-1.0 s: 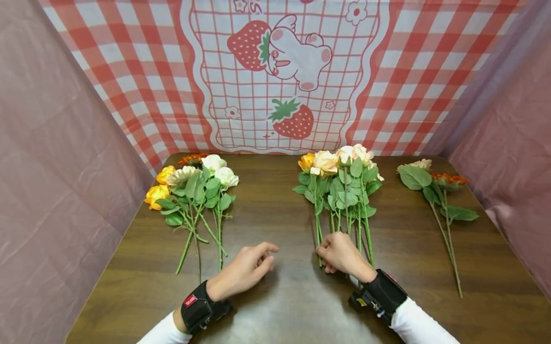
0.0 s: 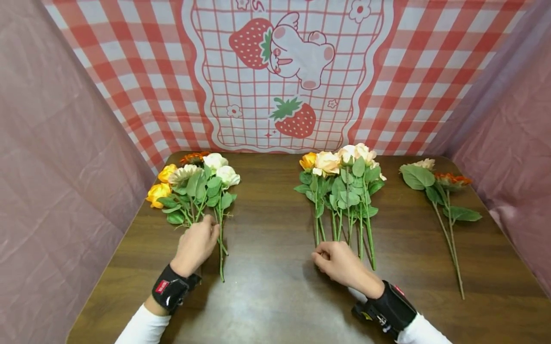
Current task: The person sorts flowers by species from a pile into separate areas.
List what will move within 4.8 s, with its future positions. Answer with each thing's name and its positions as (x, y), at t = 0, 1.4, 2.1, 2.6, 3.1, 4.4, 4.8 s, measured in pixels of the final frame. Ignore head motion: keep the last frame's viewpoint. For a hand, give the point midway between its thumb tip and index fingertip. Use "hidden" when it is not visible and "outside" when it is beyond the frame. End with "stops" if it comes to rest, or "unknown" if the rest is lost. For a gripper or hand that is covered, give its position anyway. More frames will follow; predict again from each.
cream sunflower: (193, 191) (186, 176) (246, 181) (276, 189) (294, 191) (339, 181) (378, 170)
left hand: (223, 226) (201, 214) (259, 232) (284, 246) (298, 247) (291, 251) (289, 252)
right hand: (317, 256) (317, 258) (310, 259) (298, 264) (296, 276) (332, 251) (365, 239)

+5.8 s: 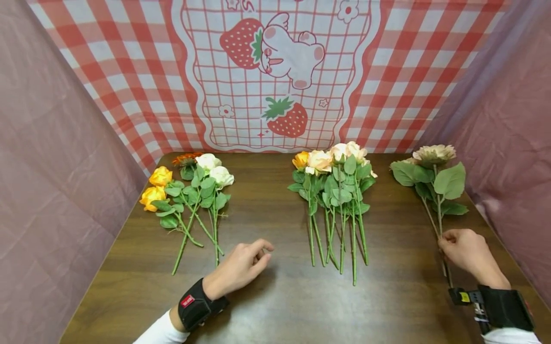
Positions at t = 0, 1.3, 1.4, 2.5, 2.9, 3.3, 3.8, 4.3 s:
white rose: (215, 202) (216, 201) (216, 201) (220, 184) (247, 184) (268, 186) (286, 191) (312, 192)
left hand: (277, 253) (228, 236) (225, 239) (235, 231) (261, 241) (279, 250) (293, 256) (269, 251)
right hand: (441, 239) (437, 235) (433, 234) (347, 243) (306, 259) (289, 257) (292, 259) (313, 248)

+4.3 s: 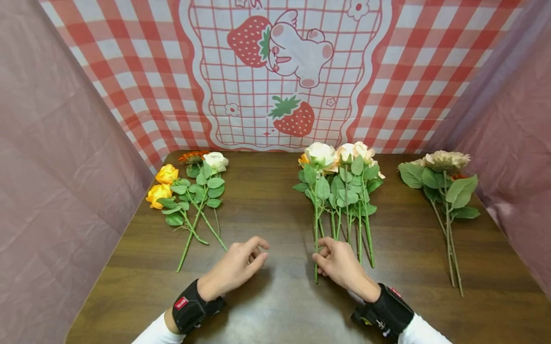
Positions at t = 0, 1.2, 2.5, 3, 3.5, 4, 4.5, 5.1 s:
white rose: (318, 193) (323, 190) (310, 191) (302, 203) stops
white rose: (207, 188) (207, 188) (207, 188) (207, 188) (207, 188) (207, 188) (215, 186) (218, 179)
peach rose: (330, 191) (330, 191) (330, 191) (312, 192) stops
left hand: (274, 251) (227, 230) (204, 234) (208, 229) (209, 222) (205, 217) (206, 217) (212, 211)
right hand: (318, 250) (328, 242) (325, 240) (330, 250) (330, 253) (327, 255) (326, 255) (333, 253)

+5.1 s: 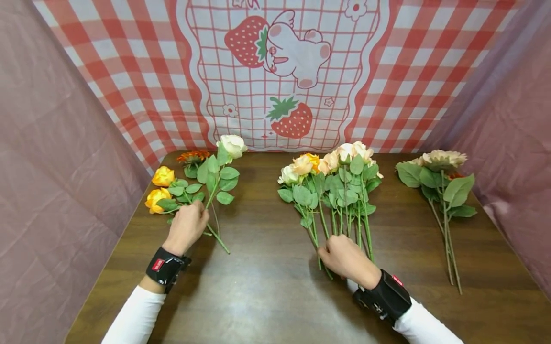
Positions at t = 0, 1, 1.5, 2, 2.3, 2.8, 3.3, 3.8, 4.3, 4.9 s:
white rose: (217, 180) (259, 176) (302, 206) (320, 207) (334, 183) (325, 187) stops
orange rose: (170, 208) (170, 208) (170, 208) (170, 208) (170, 208) (170, 208) (170, 208) (170, 208) (187, 220) (182, 210)
left hand: (211, 212) (246, 216) (289, 247) unknown
right hand: (332, 253) (301, 254) (287, 262) (300, 267) (321, 243) (330, 223) (330, 226) (334, 233) (328, 244) (321, 249)

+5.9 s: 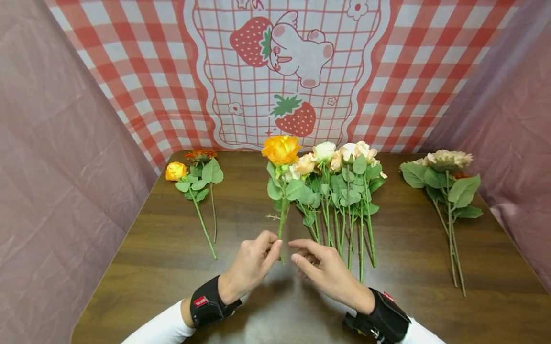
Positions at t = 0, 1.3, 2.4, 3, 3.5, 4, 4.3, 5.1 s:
orange rose: (282, 186) (342, 175) (331, 186) stops
yellow-orange rose: (192, 195) (192, 195) (192, 194) (191, 194) (187, 180) (220, 168) (264, 166) (307, 176)
left hand: (285, 244) (273, 253) (213, 233) (208, 236) (207, 230) (232, 232) (267, 246) (298, 256)
right hand: (296, 251) (341, 215) (336, 233) (326, 249) (323, 251) (311, 258) (297, 263) (304, 262)

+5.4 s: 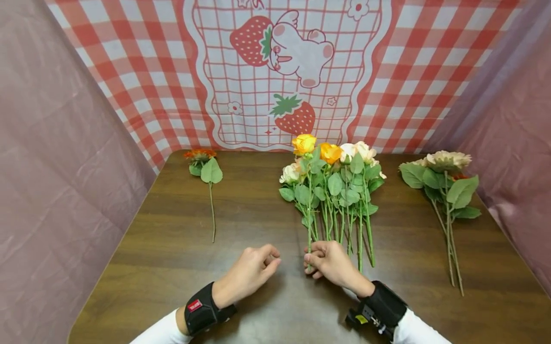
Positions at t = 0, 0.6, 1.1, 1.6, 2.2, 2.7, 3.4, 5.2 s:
red-orange sunflower: (210, 175) (210, 175) (210, 175) (210, 175) (206, 173) (241, 150) (325, 174) hidden
left hand: (286, 259) (278, 261) (273, 262) (226, 227) (219, 230) (251, 235) (314, 274) (288, 270)
right hand: (309, 254) (309, 254) (312, 260) (317, 271) (313, 277) (296, 259) (317, 255) unknown

